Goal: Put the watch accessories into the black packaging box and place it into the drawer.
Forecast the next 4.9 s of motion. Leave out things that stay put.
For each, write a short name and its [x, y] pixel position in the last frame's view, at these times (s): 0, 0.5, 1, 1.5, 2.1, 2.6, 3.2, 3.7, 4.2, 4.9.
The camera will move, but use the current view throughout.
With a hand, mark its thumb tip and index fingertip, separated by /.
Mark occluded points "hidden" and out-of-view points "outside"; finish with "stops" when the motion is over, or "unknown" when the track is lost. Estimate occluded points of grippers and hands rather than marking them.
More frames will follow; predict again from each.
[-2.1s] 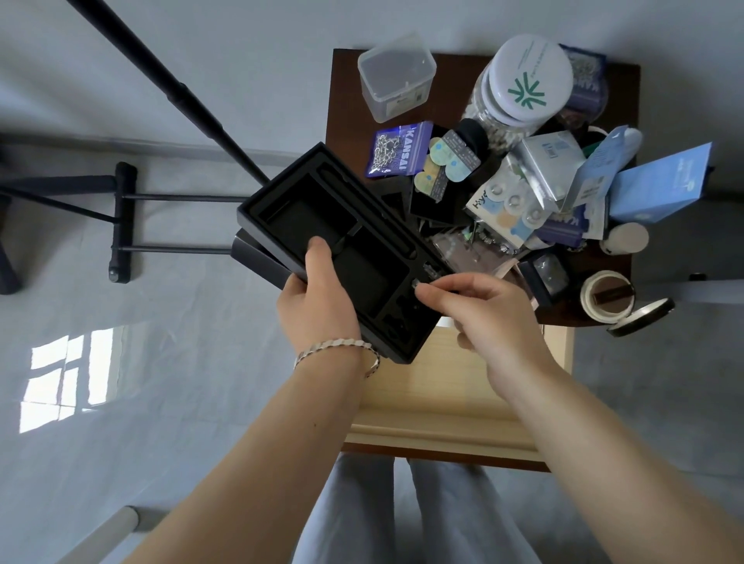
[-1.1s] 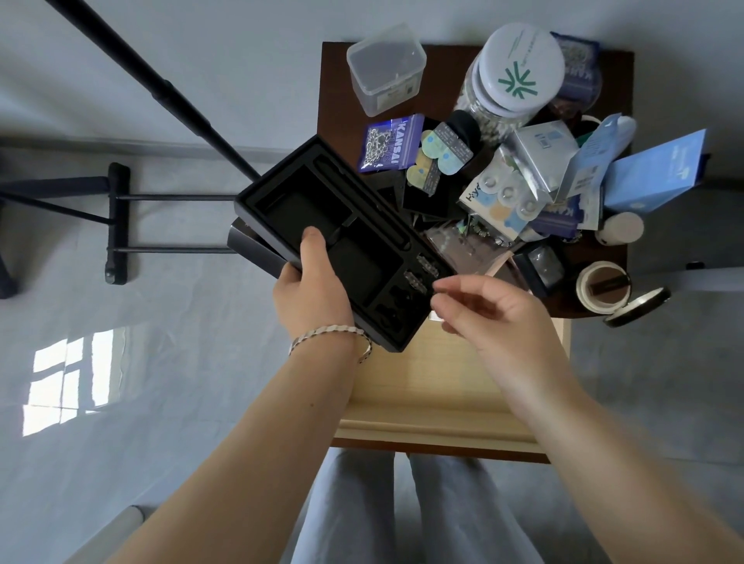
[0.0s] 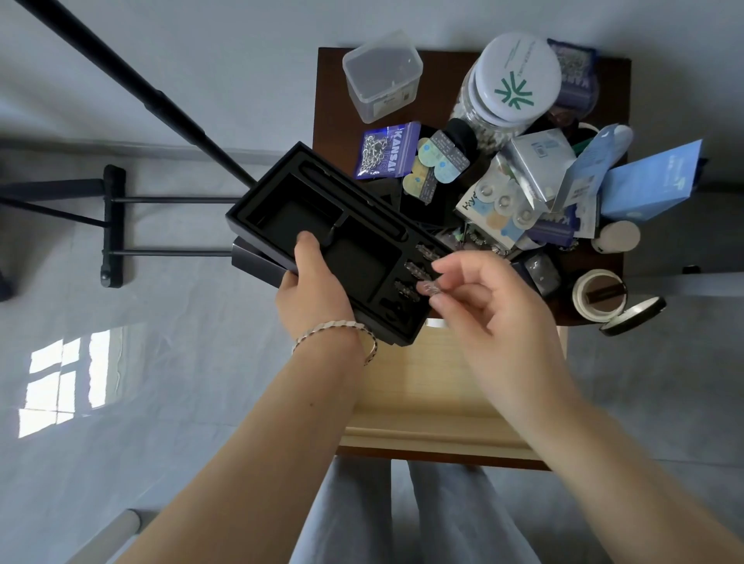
black compartment tray: [339, 242] [348, 244] [348, 261] [343, 225] [332, 225] [323, 233] [416, 297] [436, 305] [430, 294] [431, 262]
black box sleeve marked 11: [256, 263] [264, 270] [263, 229] [260, 183] [245, 182] [235, 191] [344, 224] [350, 243] [346, 240] hidden
small metal watch clasp: [417, 271] [425, 270] [398, 314] [386, 277] [374, 277] [366, 282] [450, 355] [469, 366] [469, 350] [466, 335]
small metal watch clasp: [406, 291] [408, 286] [379, 326] [366, 288] [355, 287] [347, 293] [424, 359] [446, 372] [445, 356] [438, 345]
small metal watch clasp: [429, 287] [393, 307] [359, 338] [346, 297] [335, 299] [327, 304] [398, 363] [420, 380] [420, 364] [410, 354]
round black strap coil: [460, 135] [460, 135] [460, 135] [460, 135] hidden hidden [407, 226] [416, 237] [406, 226] [393, 203]
round brown strap coil: hidden hidden hidden hidden hidden hidden hidden [527, 286] [517, 307] [417, 280]
left hand: [304, 233]/[325, 268] [314, 233]/[334, 265] [320, 228]/[327, 257] [313, 189]/[312, 207] [302, 186]/[300, 204] [290, 194]/[288, 214] [373, 211]/[381, 261] [399, 235]/[389, 294] [387, 223]/[389, 272] [393, 189]/[396, 253]
right hand: [434, 294]/[429, 271] [413, 324]/[390, 306] [486, 246]/[471, 229] [449, 185]/[470, 129] [433, 141]/[420, 109] [451, 129]/[444, 119] [426, 245]/[409, 214] [526, 262]/[506, 217] [496, 336]/[488, 267] [530, 248]/[514, 232]

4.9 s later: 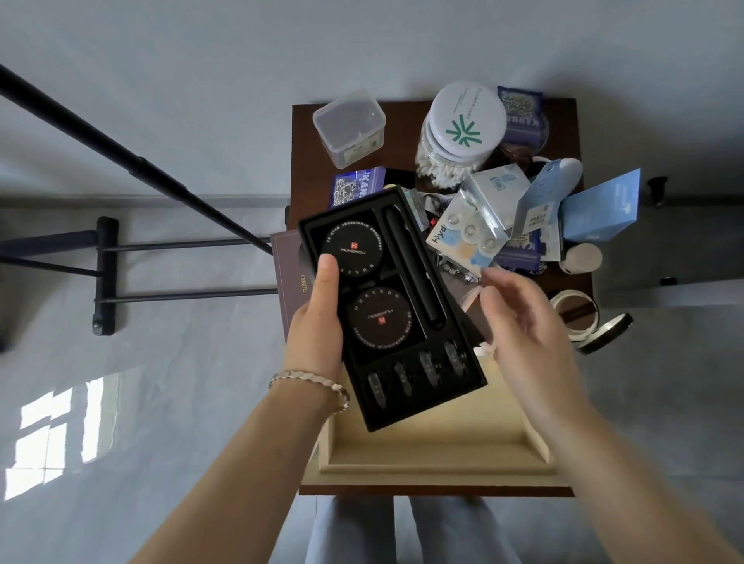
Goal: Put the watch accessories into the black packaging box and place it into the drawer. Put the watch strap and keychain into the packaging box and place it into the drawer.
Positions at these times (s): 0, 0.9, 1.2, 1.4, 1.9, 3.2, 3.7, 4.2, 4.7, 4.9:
black compartment tray: [392, 300] [255, 283] [290, 287] [295, 286] [329, 303] hidden hidden hidden hidden hidden
black box sleeve marked 11: hidden [451, 377] [441, 396] [432, 397] [437, 396] [417, 410] [396, 420] [370, 423] [377, 423] [377, 423]
small metal watch clasp: [429, 367] [315, 293] [349, 318] [358, 310] hidden hidden hidden hidden hidden hidden
small metal watch clasp: [403, 379] [302, 312] [331, 335] [343, 328] hidden hidden hidden hidden hidden hidden
small metal watch clasp: [377, 390] [288, 334] [313, 353] [329, 347] hidden hidden hidden hidden hidden hidden
round black strap coil: [352, 249] [207, 266] [252, 255] [254, 263] [297, 288] hidden hidden hidden hidden hidden
round brown strap coil: [380, 317] [258, 290] [295, 298] [304, 299] [345, 327] hidden hidden hidden hidden hidden
left hand: [347, 238]/[363, 292] [198, 265]/[233, 276] [241, 260]/[272, 290] [245, 268]/[278, 300] [292, 297]/[326, 327] [336, 365]/[350, 372] [311, 398]/[309, 380] [319, 392]/[323, 371] [240, 280]/[266, 280] [254, 272]/[285, 283]
right hand: [483, 281]/[468, 266] [473, 326]/[448, 321] [455, 339]/[434, 332] [452, 338]/[429, 330] [452, 339]/[436, 326] [467, 339]/[465, 348] [406, 385]/[416, 390] [393, 411]/[402, 385] [305, 293]/[327, 259] [273, 308]/[324, 253]

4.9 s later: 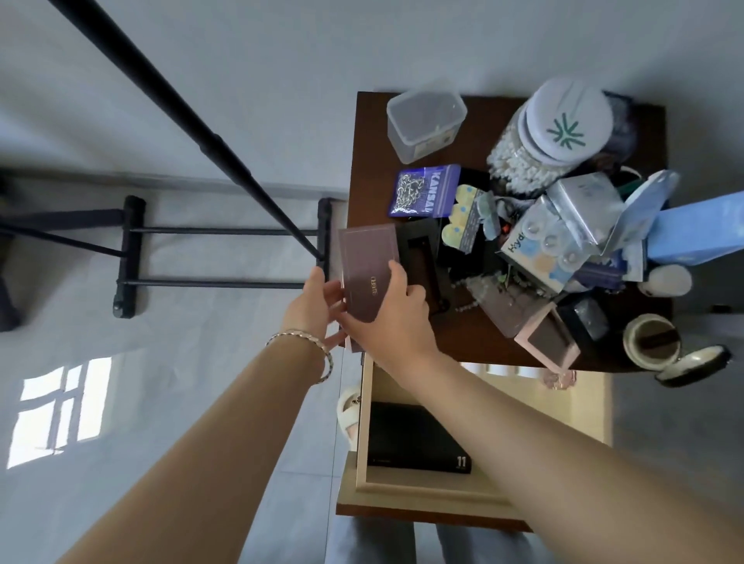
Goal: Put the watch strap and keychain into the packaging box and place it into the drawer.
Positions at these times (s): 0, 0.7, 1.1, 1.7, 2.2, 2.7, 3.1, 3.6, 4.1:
mauve box lid: [371, 277] [443, 290] [445, 326] [374, 331] hidden hidden hidden hidden hidden
mauve box base with black lining: hidden [379, 301] [371, 321] [335, 340] [349, 352] [396, 357] [435, 357] [450, 361] [393, 323]
black foam insert: [422, 258] [422, 258] [422, 258] [424, 271] [464, 332] [418, 381] [436, 355] [445, 362] [390, 324]
left hand: [321, 269]/[350, 283] [357, 274]/[389, 284] [363, 307]/[375, 310] [332, 319]/[334, 311] [330, 308]/[339, 331] [421, 301]/[411, 335] [410, 284]/[425, 303] [441, 305]/[444, 330] [368, 277]/[384, 297]
right hand: [337, 310]/[392, 254] [407, 324]/[456, 254] [449, 340]/[436, 333] [444, 289]/[466, 279] [496, 305]/[478, 289] [440, 306]/[410, 278] [476, 299]/[480, 264] [472, 319]/[509, 270] [431, 306]/[428, 283]

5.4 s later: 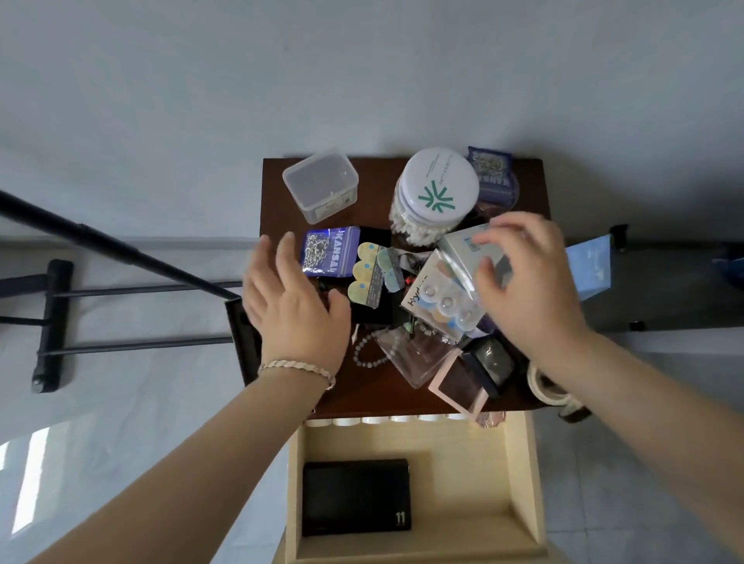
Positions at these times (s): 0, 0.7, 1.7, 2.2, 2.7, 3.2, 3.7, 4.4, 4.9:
left hand: [329, 289]/[290, 235] [433, 296]/[447, 256] unknown
right hand: [487, 258]/[479, 240] [481, 207]/[490, 202] unknown

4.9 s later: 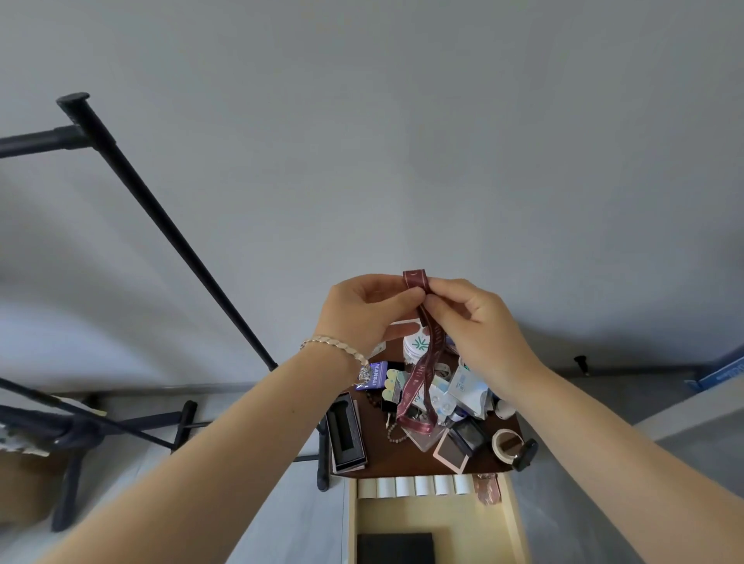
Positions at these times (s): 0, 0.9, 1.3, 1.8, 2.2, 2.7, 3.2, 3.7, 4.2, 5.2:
dark red printed strap: [430, 343] [442, 340] [434, 323] [419, 310] [434, 333] [438, 324] [440, 333] [439, 337] [448, 344] [431, 337]
left hand: [420, 293]/[420, 289] [422, 288]/[426, 301] [408, 276]/[405, 286] [407, 289]/[398, 297] [412, 296]/[421, 322] [401, 287]/[415, 305] [413, 315]/[408, 292] [422, 304]/[433, 314] [432, 308]/[427, 314] [418, 309]/[416, 322]
right hand: [419, 297]/[404, 275] [420, 306]/[425, 289] [416, 312]/[421, 290] [417, 315]/[412, 285] [415, 315]/[420, 311] [434, 318]/[432, 312] [437, 322]/[434, 307] [424, 316]/[433, 306] [428, 322]/[427, 329] [418, 341]/[428, 318]

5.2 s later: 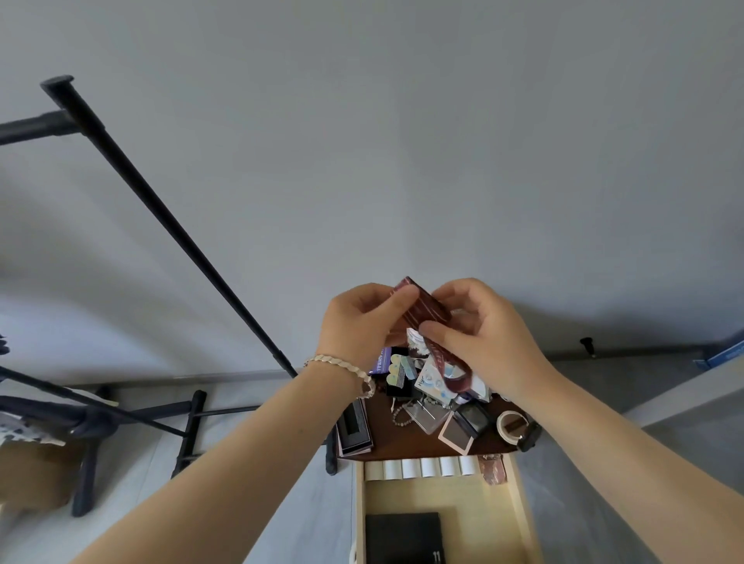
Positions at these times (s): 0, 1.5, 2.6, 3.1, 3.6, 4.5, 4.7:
mauve box base with black lining: [353, 426] [353, 426] [353, 426] [340, 391] [339, 403] [357, 388] [360, 391]
black foam insert: [353, 424] [353, 424] hidden [348, 406] [350, 415] [370, 397] [367, 403]
dark red printed strap: [430, 316] [404, 301] [399, 388] [375, 418] [357, 417] [375, 405] [368, 405]
left hand: [417, 289]/[414, 302] [363, 283]/[369, 300] [406, 376]/[401, 365] [343, 399]/[329, 400] [343, 408]/[332, 413] [368, 398]/[366, 409] [363, 398]/[363, 406]
right hand: [417, 321]/[426, 298] [438, 314]/[441, 312] [397, 381]/[395, 359] [371, 412]/[375, 399] [355, 414]/[356, 405] [371, 407]/[371, 399] [365, 405]/[362, 399]

